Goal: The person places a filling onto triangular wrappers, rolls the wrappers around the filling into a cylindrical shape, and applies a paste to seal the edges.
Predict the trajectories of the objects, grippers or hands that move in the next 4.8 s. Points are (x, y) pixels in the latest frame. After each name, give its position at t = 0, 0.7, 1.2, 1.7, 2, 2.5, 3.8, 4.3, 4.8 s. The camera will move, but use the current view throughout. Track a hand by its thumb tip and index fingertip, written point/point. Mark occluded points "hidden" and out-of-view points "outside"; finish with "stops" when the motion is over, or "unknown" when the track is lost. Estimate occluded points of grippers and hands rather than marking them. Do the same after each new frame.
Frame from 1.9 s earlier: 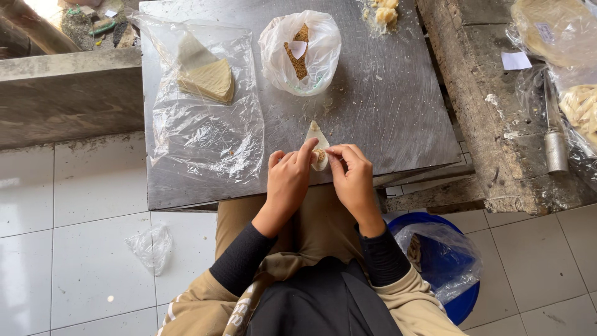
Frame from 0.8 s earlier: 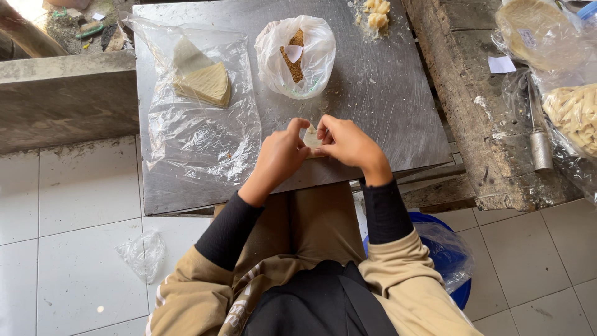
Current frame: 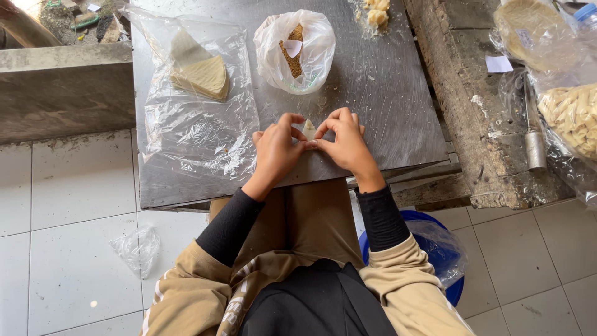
triangular pastry wrapper: (309, 136) (308, 136) (308, 137) (306, 135) (304, 133) (310, 120) (289, 117) (301, 119) (305, 134)
left hand: (309, 141)/(300, 121) (304, 139)/(303, 122) (303, 131)/(292, 108) (298, 109)/(290, 77) (290, 135)/(289, 109) (308, 130)/(303, 103) (284, 111)/(269, 91) (305, 131)/(278, 102) (322, 148)/(283, 123)
right hand: (311, 145)/(319, 140) (314, 140)/(316, 137) (308, 130)/(319, 127) (307, 110)/(317, 106) (310, 132)/(312, 121) (312, 125)/(311, 120) (315, 123)/(302, 112) (324, 128)/(327, 103) (319, 132)/(317, 121)

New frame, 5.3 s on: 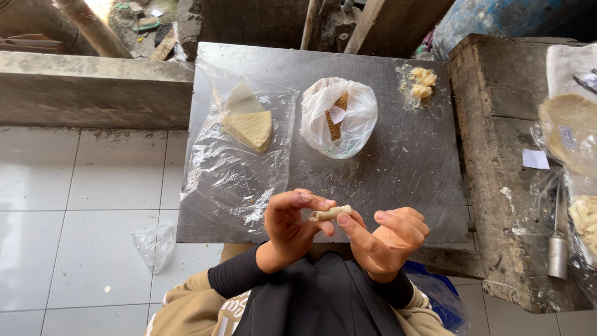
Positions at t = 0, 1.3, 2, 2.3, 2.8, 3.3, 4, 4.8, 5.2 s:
stack of triangular wrappers: (250, 130) (250, 130) (250, 130) (250, 130) (250, 130) (257, 121) (263, 119) (259, 133) (255, 133)
clear plastic bag: (238, 154) (238, 154) (238, 154) (238, 154) (237, 136) (241, 128) (245, 128) (244, 148) (242, 151)
left hand: (336, 226)/(306, 201) (196, 214)/(199, 178) (216, 221)/(209, 202) (221, 236)/(217, 220) (258, 146)/(255, 125) (249, 116)/(241, 95) (256, 115)/(243, 93) (253, 134)/(235, 107) (263, 147)/(251, 113)
right hand: (339, 212)/(342, 219) (519, 175)/(536, 177) (256, 195)/(248, 175) (241, 214)/(227, 189) (242, 191)/(241, 182) (251, 185)/(248, 171) (255, 182)/(252, 169) (274, 94)/(275, 67) (269, 101)/(267, 64)

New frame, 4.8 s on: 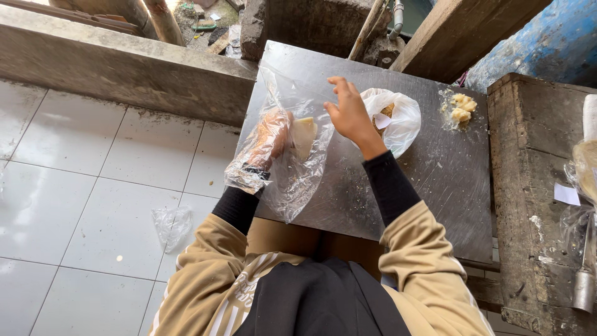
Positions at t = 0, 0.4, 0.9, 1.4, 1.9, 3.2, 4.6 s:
triangular pastry wrapper: hidden hidden hidden hidden hidden (342, 175) (357, 195)
stack of triangular wrappers: (302, 136) (299, 135) (305, 142) (257, 199) (298, 152) (292, 149) (292, 149)
clear plastic bag: (283, 149) (281, 151) (288, 150) (294, 131) (284, 131) stops
left hand: (294, 138)/(283, 110) (301, 150)/(296, 118) (298, 132)/(299, 126) (248, 203)/(252, 180) (292, 155)/(284, 132) (335, 171)/(336, 148) (343, 205)/(345, 199)
right hand: (324, 103)/(330, 79) (314, 110)/(319, 77) (324, 100)/(324, 80) (331, 77)/(334, 58) (380, 114)/(395, 81) (462, 130)/(456, 116) (371, 185)/(361, 171)

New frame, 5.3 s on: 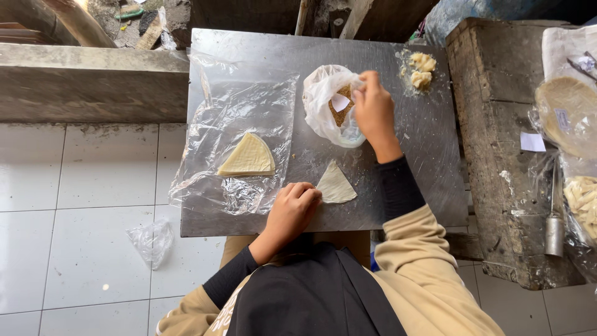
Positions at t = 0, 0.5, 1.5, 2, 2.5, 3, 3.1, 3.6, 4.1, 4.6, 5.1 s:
small white paper scoop: (340, 102) hidden hidden hidden (351, 99) (354, 111) (354, 120) (333, 183) (355, 127) (341, 119) (341, 119)
left hand: (318, 201)/(318, 195) (322, 202)/(319, 194) (317, 202)/(318, 190) (323, 196)/(312, 181) (318, 197)/(315, 179) (320, 198)/(315, 180) (320, 198)/(314, 180) (318, 195)/(314, 177) (331, 196)/(326, 178) (331, 195)/(331, 181) (330, 196)/(331, 182)
right hand: (356, 89)/(361, 76) (331, 97)/(331, 74) (342, 100)/(344, 81) (338, 96)/(339, 84) (356, 94)/(366, 78) (356, 105)/(365, 90) (356, 115)/(364, 98) (335, 184)/(338, 174) (362, 120)/(372, 111) (368, 169)/(372, 153) (346, 193)/(350, 181)

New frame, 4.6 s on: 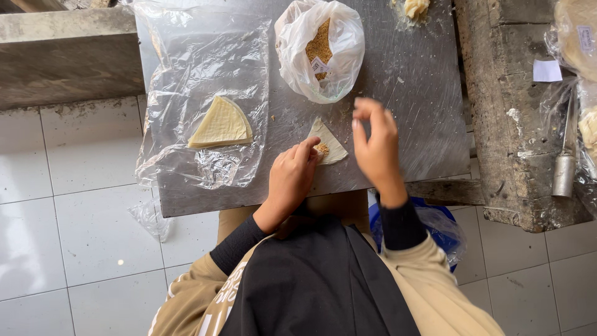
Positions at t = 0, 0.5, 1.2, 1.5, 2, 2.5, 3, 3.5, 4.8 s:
triangular pastry wrapper: (326, 145) (323, 141) (321, 140) (320, 138) (320, 132) (320, 133) (318, 133) (323, 136) (318, 129)
left hand: (318, 155)/(316, 139) (318, 156)/(316, 140) (315, 154)/(319, 144) (319, 160)/(317, 140) (316, 139)/(312, 115) (313, 138)/(312, 127) (315, 142)/(311, 125) (311, 147)/(317, 131) (310, 125)/(300, 104)
right hand: (356, 121)/(359, 102) (333, 151)/(336, 138) (326, 163)/(329, 137) (326, 150)/(327, 129) (321, 139)/(325, 114) (326, 139)/(334, 114) (321, 141)/(332, 117) (326, 146)/(331, 125) (321, 121)/(334, 101)

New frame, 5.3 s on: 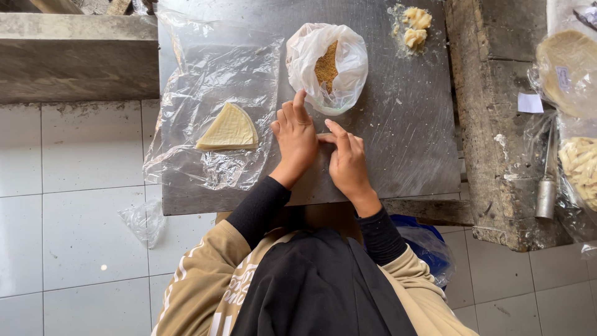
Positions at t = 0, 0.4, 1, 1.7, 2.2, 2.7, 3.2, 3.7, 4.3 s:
triangular pastry wrapper: hidden hidden hidden (265, 121) (317, 154) stops
left hand: (306, 119)/(300, 90) (229, 123)/(203, 95) (255, 136)/(227, 116) (254, 118)/(244, 102) (311, 174)/(318, 161) (304, 177)/(318, 164) (310, 181)/(318, 165) (302, 178)/(315, 166) (302, 178)/(313, 166)
right hand: (337, 145)/(329, 121) (322, 139)/(327, 114) (335, 131)/(339, 113) outside (417, 64)/(405, 39) (426, 61)/(413, 47) (376, 107)/(366, 100) (333, 149)/(315, 136) (338, 141)/(319, 124)

